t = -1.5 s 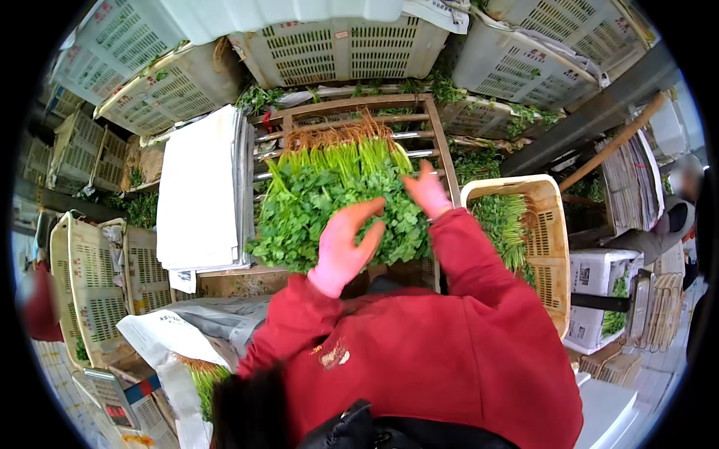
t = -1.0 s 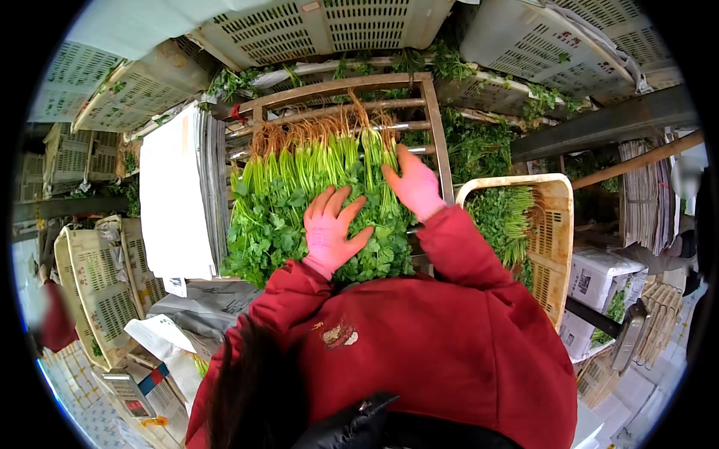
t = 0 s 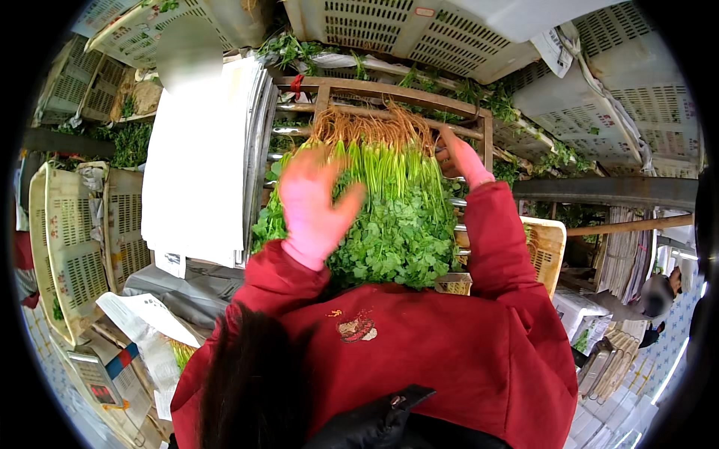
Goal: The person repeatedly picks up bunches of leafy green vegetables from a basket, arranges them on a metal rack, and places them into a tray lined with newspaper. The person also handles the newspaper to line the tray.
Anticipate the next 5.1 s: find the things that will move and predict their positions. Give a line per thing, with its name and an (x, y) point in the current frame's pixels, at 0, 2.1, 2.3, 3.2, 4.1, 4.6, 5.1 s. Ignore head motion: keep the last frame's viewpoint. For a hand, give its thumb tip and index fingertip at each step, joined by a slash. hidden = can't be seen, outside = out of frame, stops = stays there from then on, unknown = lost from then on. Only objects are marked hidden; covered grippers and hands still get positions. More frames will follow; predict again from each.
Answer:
bunch of leafy greens with roots: (399, 202) (408, 233) (501, 233) (549, 160) (494, 150) (415, 227) (432, 214)
left hand: (361, 189)/(345, 155) (370, 188)/(381, 177) (366, 205)/(366, 189) (442, 243)/(444, 217) (375, 187)/(370, 168) (402, 189)/(386, 161) (417, 216)/(378, 177)
right hand: (444, 130)/(439, 147) (403, 160)/(399, 151) (567, 170)/(570, 157) (487, 204)/(486, 203) (537, 158)/(546, 141) (414, 134)/(420, 135) (451, 200)/(457, 185)

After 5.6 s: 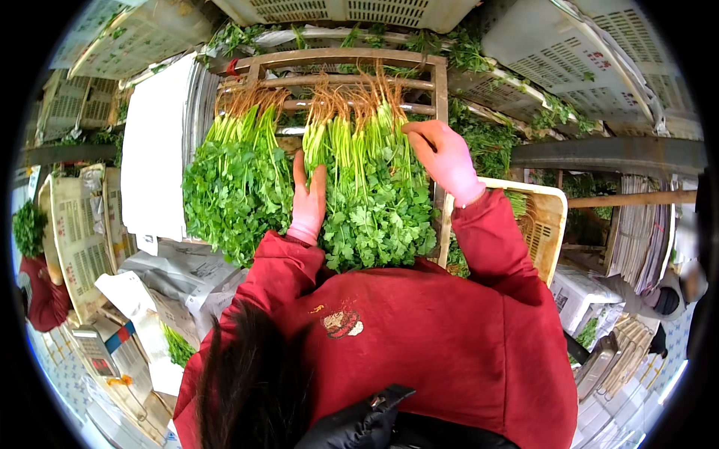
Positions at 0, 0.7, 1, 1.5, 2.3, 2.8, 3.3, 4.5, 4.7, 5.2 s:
bunch of leafy greens with roots: (368, 180) (360, 176) (362, 173) (363, 176) (357, 164) (357, 164) (357, 164) (357, 164) (357, 164) (378, 176)
left hand: (320, 170)/(300, 151) (361, 195)/(336, 158) (360, 211)/(357, 194) (410, 234)/(423, 206) (410, 234)/(422, 208) (410, 233)/(422, 207) (411, 233)/(421, 207) (412, 233)/(423, 206) (411, 234)/(422, 209) (388, 182)/(353, 145)
right hand: (411, 138)/(409, 131) (348, 105)/(360, 104) (416, 140)/(410, 131) (414, 114)/(415, 115) (409, 149)/(395, 133) (391, 128)/(391, 118) (404, 79)/(408, 83) (401, 121)/(402, 110) (435, 56)/(442, 46) (393, 161)/(403, 140)

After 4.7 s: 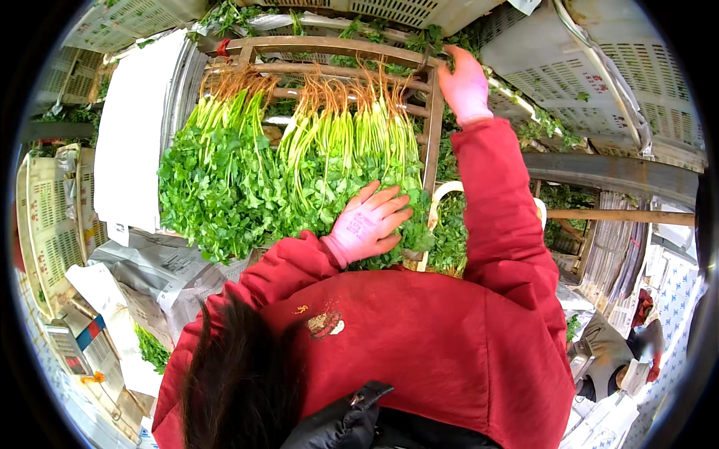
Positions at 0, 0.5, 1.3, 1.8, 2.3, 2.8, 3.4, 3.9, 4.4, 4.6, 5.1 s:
bunch of leafy greens with roots: (354, 161) (373, 176) (365, 183) (357, 186) (515, 109) (366, 179) (385, 153) (104, 379) (158, 350) (159, 351) (167, 332)
left hand: (397, 236)/(410, 212) (378, 182)/(345, 141) (353, 150)/(309, 115) (337, 147)/(331, 130) (268, 166)/(262, 135) (388, 189)/(336, 147) (392, 193)/(346, 153) (133, 399)/(91, 379) (179, 335)/(151, 326) (163, 338)/(143, 346) (174, 323)/(156, 327)
right hand: (439, 60)/(447, 52) (386, 161)/(396, 140) (405, 143)/(422, 133) (332, 122)/(330, 99) (591, 81)/(585, 60) (352, 93)/(359, 82) (430, 152)/(424, 136) (137, 368)/(127, 361) (142, 349)/(137, 331) (133, 335)/(130, 323) (127, 297)/(132, 293)

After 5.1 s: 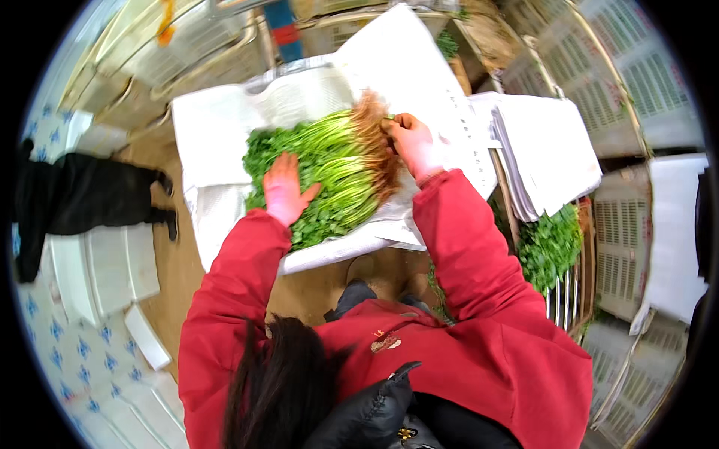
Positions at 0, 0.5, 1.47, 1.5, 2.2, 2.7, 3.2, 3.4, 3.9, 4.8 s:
bunch of leafy greens with roots: (331, 189) (365, 175) stops
bunch of leafy greens with roots: (550, 241) (550, 241) (546, 245) (545, 245) (541, 248) (540, 251) (564, 266) (560, 270) (602, 277) (553, 300)
left hand: (314, 186)/(290, 156) (495, 253)/(514, 231) (549, 290)/(561, 279) (545, 296)/(559, 285) (549, 247)/(556, 238) (547, 227)/(550, 208) (565, 243)/(562, 240) (558, 246)/(557, 241) (574, 231)/(584, 218) (554, 297)/(566, 267)
right hand: (385, 123)/(384, 129) (565, 283)/(557, 275) (568, 248)/(568, 252) (566, 244)/(568, 245) (562, 222)/(561, 220) (563, 226)/(560, 219) (583, 252)/(582, 242) (583, 252)/(581, 244) (628, 263)/(628, 253) (589, 270)/(589, 271)

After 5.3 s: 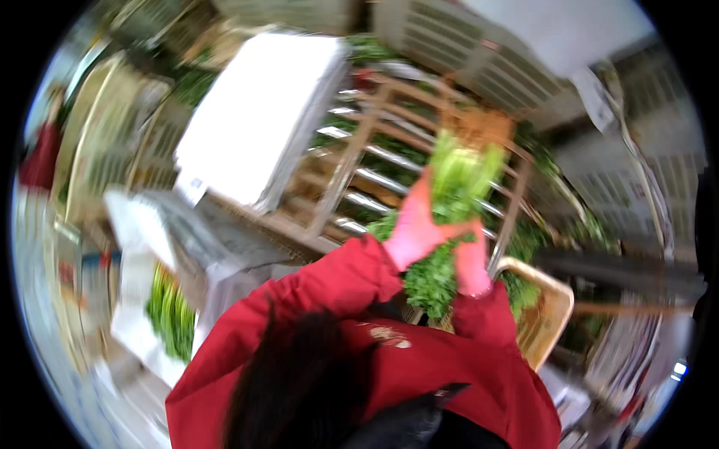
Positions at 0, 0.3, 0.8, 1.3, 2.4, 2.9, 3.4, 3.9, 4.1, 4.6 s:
bunch of leafy greens with roots: (452, 202) (277, 221) (186, 314) (178, 311) (181, 314) (181, 314) (181, 314) hidden hidden hidden
left hand: (478, 230)/(447, 164) (304, 288)/(218, 178) (194, 328)/(173, 296) (193, 317)/(165, 301) (199, 302)/(178, 291) (197, 304)/(179, 293) (166, 289)/(147, 274) (377, 283)/(403, 263) (453, 260)/(487, 251) (436, 257)/(466, 238)
right hand: (457, 247)/(463, 213) (332, 295)/(305, 228) (206, 264)/(203, 263) (178, 303)/(155, 280) (180, 267)/(181, 266) (189, 281)/(193, 279) (372, 294)/(385, 273) (464, 343)/(474, 340) (457, 293)/(482, 289) (459, 259)/(458, 260)

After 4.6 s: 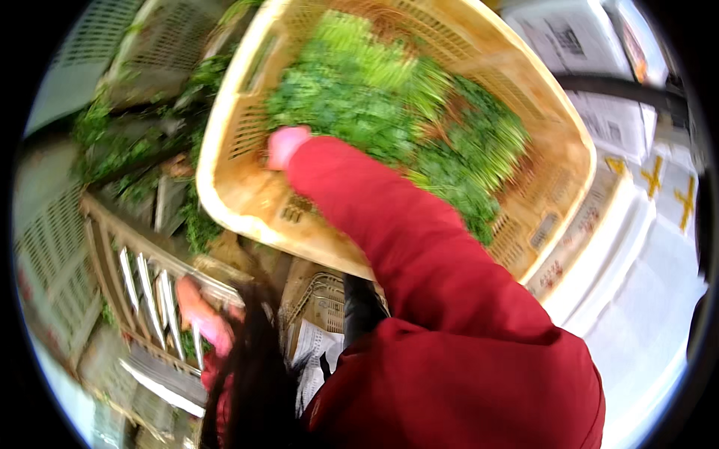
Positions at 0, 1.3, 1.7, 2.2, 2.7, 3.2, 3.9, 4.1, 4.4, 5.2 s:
bunch of leafy greens with roots: (457, 210) (457, 210) (457, 210) (456, 205) (483, 210) (495, 219) (585, 231) (624, 229) hidden (199, 377)
left hand: (227, 292)/(188, 272) (393, 178)/(381, 162) (352, 172)/(363, 123) (343, 167)/(357, 121) (395, 166)/(389, 121) (482, 229)/(485, 163) (382, 215)/(385, 204) (428, 204)/(437, 181) (472, 333)/(499, 214) (194, 351)/(179, 349)
right hand: (275, 162)/(283, 153) (331, 131)/(338, 68) (391, 215)/(411, 164) (376, 199)/(386, 177) (523, 187)/(513, 169) (508, 182)/(506, 168) (637, 233)/(629, 219) (675, 248)/(668, 233) (616, 392)/(603, 364) (157, 285)/(160, 263)

